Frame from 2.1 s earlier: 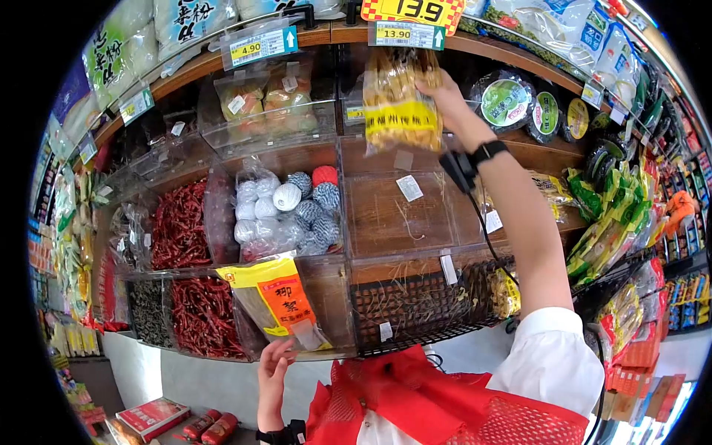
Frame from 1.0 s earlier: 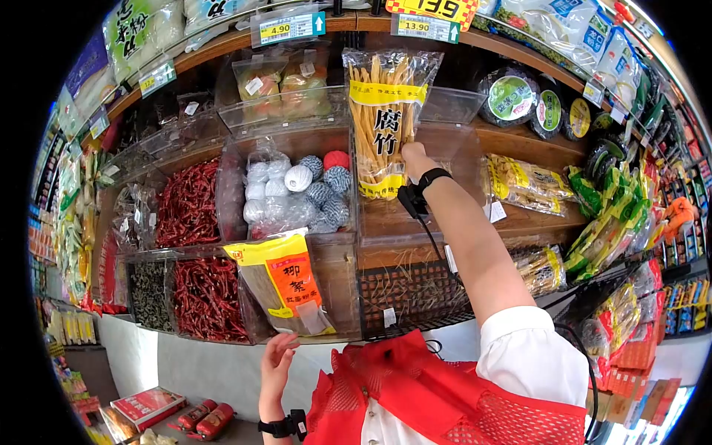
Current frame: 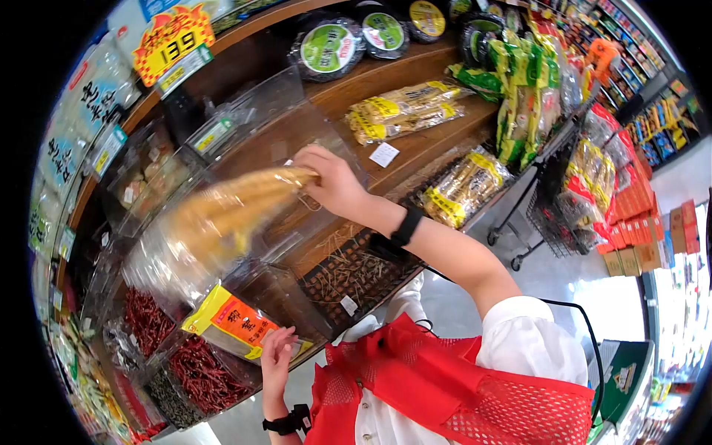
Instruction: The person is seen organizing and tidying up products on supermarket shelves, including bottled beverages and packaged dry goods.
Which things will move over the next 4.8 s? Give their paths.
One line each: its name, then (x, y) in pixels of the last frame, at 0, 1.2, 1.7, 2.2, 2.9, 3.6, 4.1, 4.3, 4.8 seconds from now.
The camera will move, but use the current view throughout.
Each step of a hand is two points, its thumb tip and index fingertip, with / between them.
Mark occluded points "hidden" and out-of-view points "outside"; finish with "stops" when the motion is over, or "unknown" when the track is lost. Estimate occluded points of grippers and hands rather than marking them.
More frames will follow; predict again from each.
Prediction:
bag of dried tofu sticks with yellow label: (217, 222) (429, 195) stops
shopping cart loaded with packaged goods: (578, 189) (593, 186) (582, 195) (581, 218) (580, 224) (558, 247) (545, 260) (542, 257) (530, 261)
yellow and orange bag of vermicelli: (239, 325) (239, 325) (239, 325) (239, 325) (239, 325) (250, 355) (265, 348) (267, 344) (183, 262)
left hand: (288, 343)/(285, 328) (493, 260)/(492, 249) (509, 284)/(505, 274) (498, 320)/(490, 310) (350, 375)/(343, 365) (239, 355)/(221, 363) (256, 362)/(249, 356) (259, 362)/(253, 356) (161, 331)/(149, 324)
right hand: (305, 180)/(299, 164) (567, 220)/(570, 217) (569, 247)/(570, 241) (561, 266)/(565, 258) (536, 280)/(543, 269) (486, 301)/(492, 291) (465, 315)/(468, 312) (459, 327)/(459, 317) (449, 323)/(452, 316)

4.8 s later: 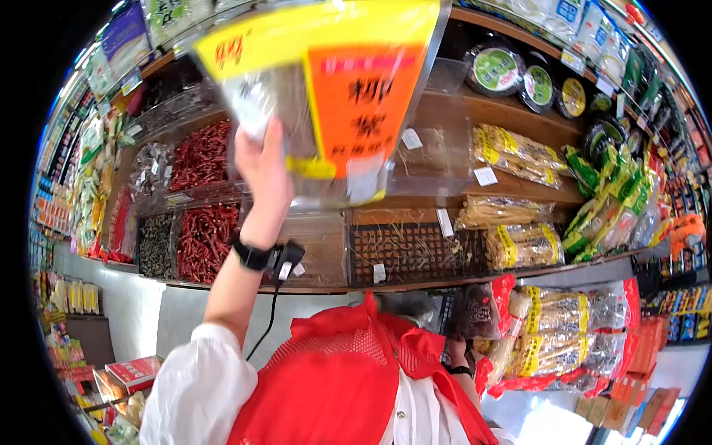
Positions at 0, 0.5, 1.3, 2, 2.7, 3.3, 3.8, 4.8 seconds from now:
yellow and orange bag of vermicelli: (325, 100) (419, 105) (440, 99) (412, 113) stops
red-trimmed clear bag of starch sheets: (482, 308) (482, 308) (511, 283) (542, 284) (495, 317) (352, 299) (301, 229) (257, 165)
left hand: (276, 118)/(267, 108) (402, 72)/(398, 74) (436, 127)/(421, 101) (452, 247)/(467, 215) (446, 323)/(451, 295) (319, 307)/(315, 277) (239, 209)/(253, 212) (192, 113)/(200, 116)
right hand: (449, 331)/(454, 328) (448, 346)/(459, 334) (523, 289)/(531, 289) (553, 304)/(558, 299) (546, 324)/(551, 305) (427, 269)/(420, 273) (363, 184)/(360, 186) (330, 220)/(328, 229)

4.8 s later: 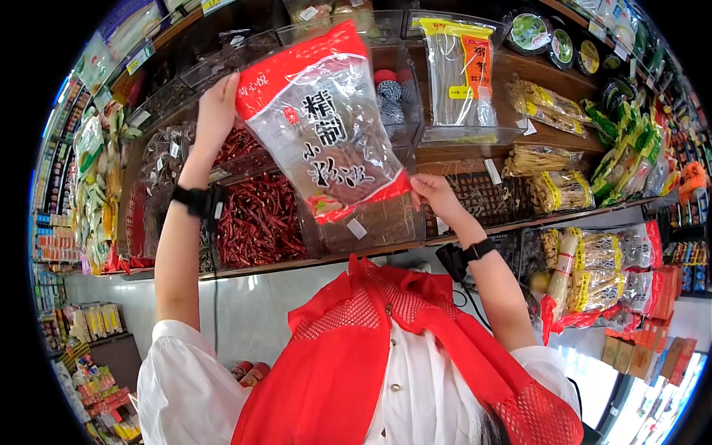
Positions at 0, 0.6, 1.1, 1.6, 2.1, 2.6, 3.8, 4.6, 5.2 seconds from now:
red-trimmed clear bag of starch sheets: (323, 125) (329, 167) (348, 115) (356, 113) (361, 127) (365, 130) (355, 137) (357, 183) (361, 189)
left hand: (235, 70)/(241, 76) (289, 161)/(287, 157) (300, 109)/(299, 108) (309, 144)/(314, 147) (315, 173)/(317, 175) (328, 178)/(336, 175) (341, 176)/(340, 163) (324, 167)/(325, 164) (328, 164)/(326, 161)
right hand: (410, 178)/(407, 188) (407, 174)/(397, 178) (399, 144)/(390, 149) (392, 141)/(388, 150) (416, 150)/(413, 163) (408, 147)/(404, 155) (405, 147)/(395, 150) (394, 178)/(395, 175) (388, 157)/(399, 155)

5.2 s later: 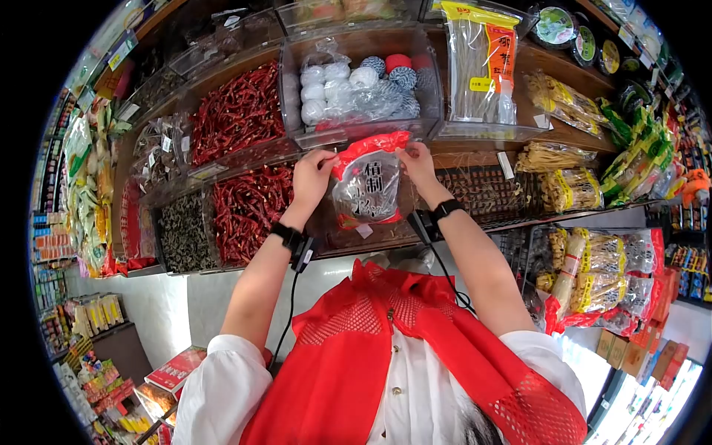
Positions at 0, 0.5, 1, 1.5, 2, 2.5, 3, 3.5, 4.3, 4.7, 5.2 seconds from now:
red-trimmed clear bag of starch sheets: (368, 181) (345, 168) (348, 158) (349, 129) stops
red-trimmed clear bag of starch sheets: hidden hidden hidden (543, 284) (543, 284) (540, 273) (544, 273) (565, 287) (542, 275) (517, 260) (488, 217)
left hand: (333, 156)/(331, 153) (290, 148)/(292, 143) (302, 153)/(298, 137) (380, 156)/(381, 145) (550, 236)/(556, 231) (583, 258)/(591, 262) (584, 255)/(593, 260) (580, 252)/(590, 259) (572, 283)/(583, 276) (539, 245)/(543, 244) (503, 178)/(507, 180)
right hand: (397, 146)/(409, 144) (388, 145)/(393, 147) (401, 149)/(407, 137) (504, 193)/(505, 183) (572, 303)/(583, 300) (564, 300)/(562, 302) (572, 306)/(572, 305) (601, 323)/(605, 322) (594, 299)/(597, 296) (571, 282)/(572, 278) (566, 235)/(570, 231)

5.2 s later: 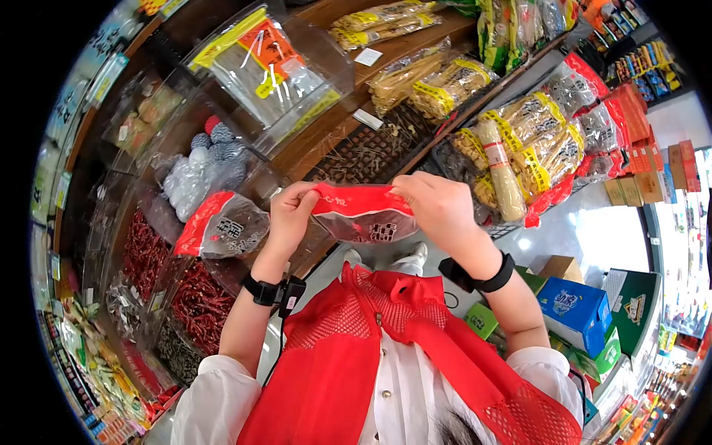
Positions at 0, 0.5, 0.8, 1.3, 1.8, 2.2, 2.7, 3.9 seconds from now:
red-trimmed clear bag of starch sheets: (363, 215) (345, 202) (337, 196) (309, 195) (327, 194) (329, 201) (344, 202) (347, 200)
left hand: (316, 190)/(323, 187) (270, 198)/(264, 201) (257, 192)/(256, 190) (231, 179)/(229, 179) (308, 228)/(302, 226) (310, 233)/(309, 235) (307, 225)/(305, 231) (327, 246)/(326, 231)
right hand: (404, 192)/(402, 186) (376, 174)/(386, 166) (383, 156)/(383, 150) (323, 124)/(326, 119) (352, 190)/(358, 192) (360, 193)/(370, 192) (379, 217)/(378, 229) (381, 225)/(380, 224)

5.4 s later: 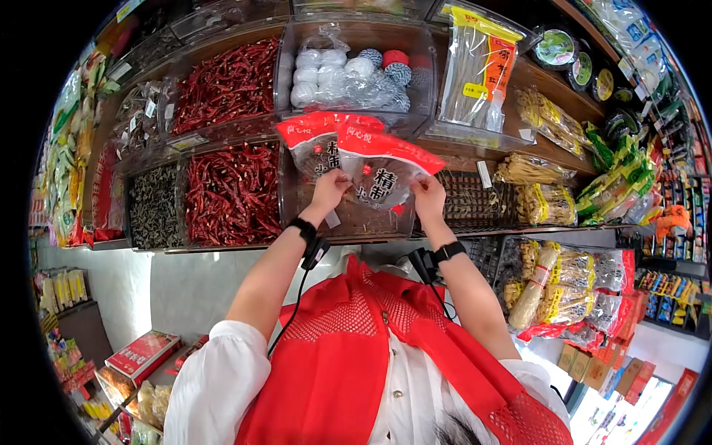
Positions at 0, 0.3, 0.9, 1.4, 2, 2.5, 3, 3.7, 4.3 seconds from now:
red-trimmed clear bag of starch sheets: (315, 145) (315, 145) (315, 145) (315, 145) (315, 145) (331, 134) (314, 151) (295, 173) (321, 189)
red-trimmed clear bag of starch sheets: (382, 169) (365, 170) (356, 180) (327, 180) (327, 172) (342, 182) (368, 170) (376, 165) (375, 139)
left hand: (347, 182)/(343, 179) (330, 186)/(328, 185) (319, 198)/(317, 197) (287, 175)/(287, 172) (274, 137)/(278, 138) (306, 136)/(304, 130) (293, 102)/(291, 97) (241, 178)/(243, 171) (294, 160)/(300, 152)
right hand: (410, 175)/(415, 176) (407, 162)/(419, 147) (408, 139)/(409, 139) (369, 144)/(371, 142) (369, 134)/(377, 133) (357, 168)/(357, 167) (397, 146)/(388, 141) (412, 140)/(410, 139) (396, 112)/(388, 106)

